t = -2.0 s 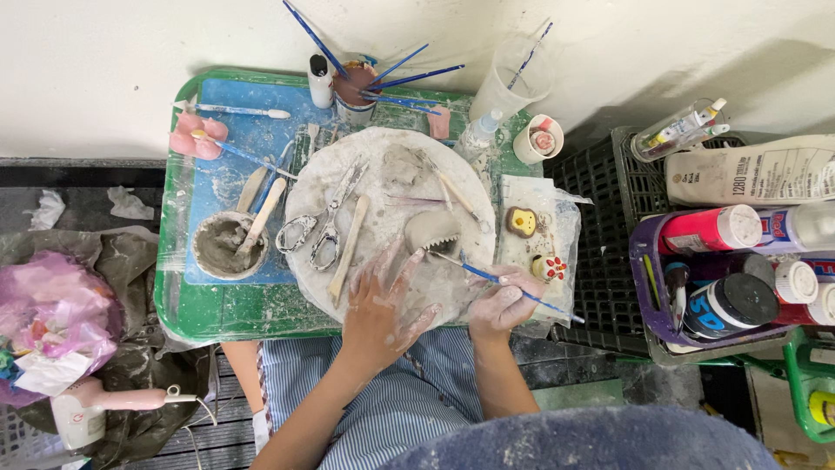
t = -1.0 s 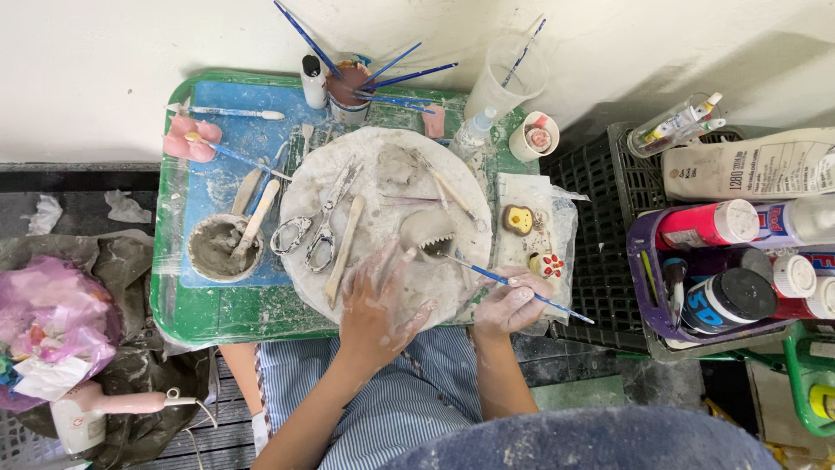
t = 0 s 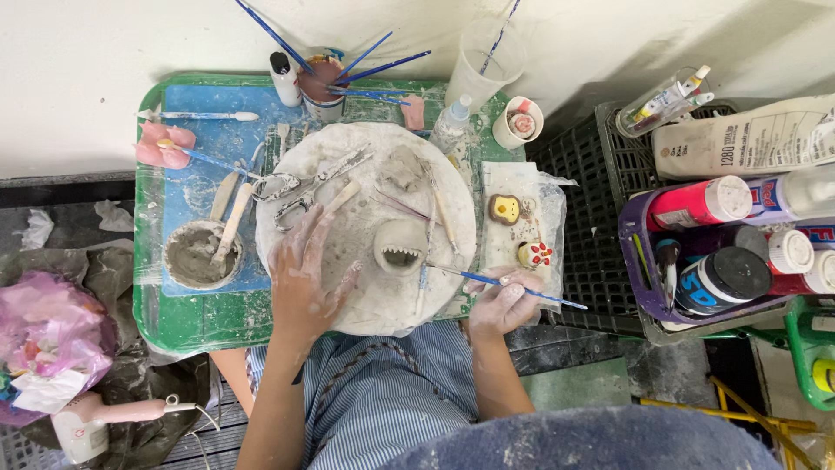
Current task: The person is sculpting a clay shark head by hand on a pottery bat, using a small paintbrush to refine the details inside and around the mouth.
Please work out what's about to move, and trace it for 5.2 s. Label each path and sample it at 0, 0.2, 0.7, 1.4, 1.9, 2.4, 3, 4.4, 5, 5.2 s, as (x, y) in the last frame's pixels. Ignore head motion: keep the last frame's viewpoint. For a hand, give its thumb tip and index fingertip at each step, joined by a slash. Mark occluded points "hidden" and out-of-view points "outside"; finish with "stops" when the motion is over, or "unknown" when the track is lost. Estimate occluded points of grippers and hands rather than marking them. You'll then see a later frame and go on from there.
blue-handled paintbrush: (505, 285) (503, 287) (500, 306) (470, 307) (473, 301) (485, 313) (474, 305) (503, 306) (455, 300) (452, 300)
gray clay shark head: (401, 247) (403, 247) (392, 252) (384, 253) stops
left hand: (357, 270)/(326, 219) (360, 269)/(329, 218) (334, 271)/(317, 248) (381, 294)/(357, 258) (381, 292)/(358, 259) (385, 303)/(374, 275) (397, 294)/(385, 270) stops
right hand: (519, 281)/(512, 275) (510, 284)/(506, 274) (509, 299)/(505, 294) (475, 306)/(478, 299) (478, 305)/(478, 291) (492, 311)/(492, 302) (474, 305)/(477, 294) (510, 302)/(493, 294) (427, 295)/(429, 299) (425, 293)/(420, 289)

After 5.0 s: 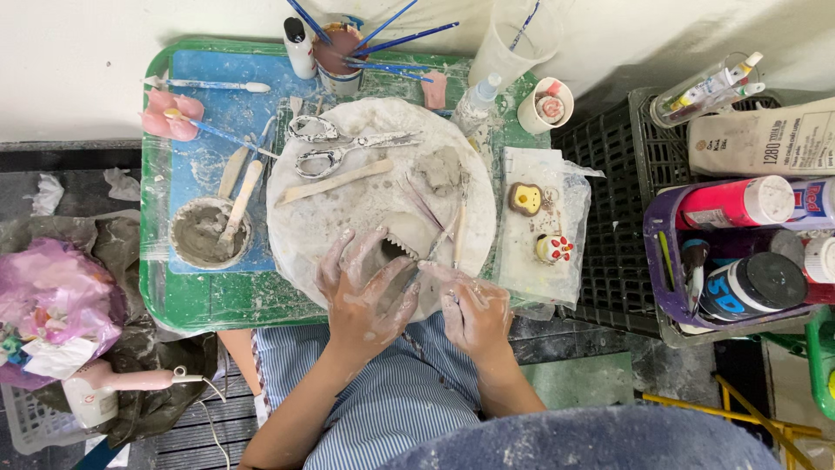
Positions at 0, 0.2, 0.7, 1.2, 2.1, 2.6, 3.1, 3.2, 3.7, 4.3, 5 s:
blue-handled paintbrush: (472, 295) (469, 295) (489, 300) (466, 300) (509, 285) (495, 298) (509, 285) (511, 284) (520, 282) (510, 272) (506, 271)
right hand: (443, 288)/(444, 292) (441, 286)/(436, 282) (476, 286)/(462, 295) (437, 292)/(439, 292) (522, 281)/(511, 273) (496, 296)/(490, 280) (518, 282)/(511, 271) (519, 278)/(512, 267) (521, 277)/(514, 265) (509, 265)/(514, 258) (503, 260)/(511, 251)

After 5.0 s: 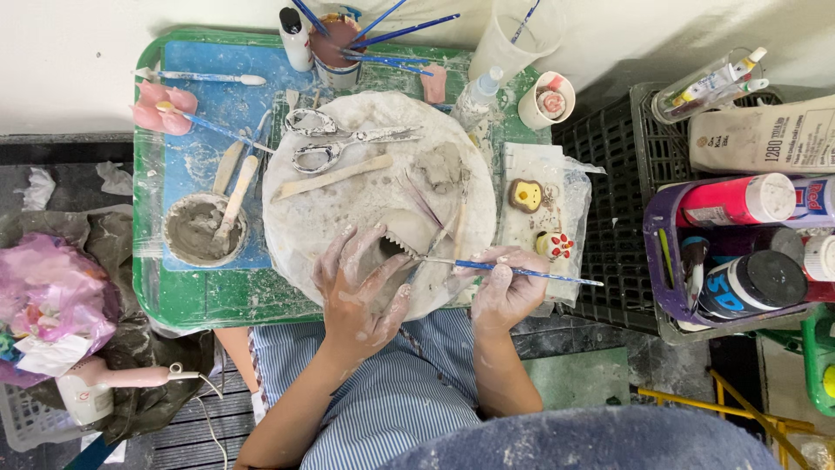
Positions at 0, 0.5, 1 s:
blue-handled paintbrush: (508, 270) (524, 280) (495, 267)
gray clay shark head: (398, 238) (389, 239) (381, 245)
left hand: (407, 292)/(404, 259) (382, 280)/(379, 256) (365, 280)/(343, 247)
right hand: (504, 259)/(512, 251) (524, 276)/(526, 267) (505, 257)/(496, 253)

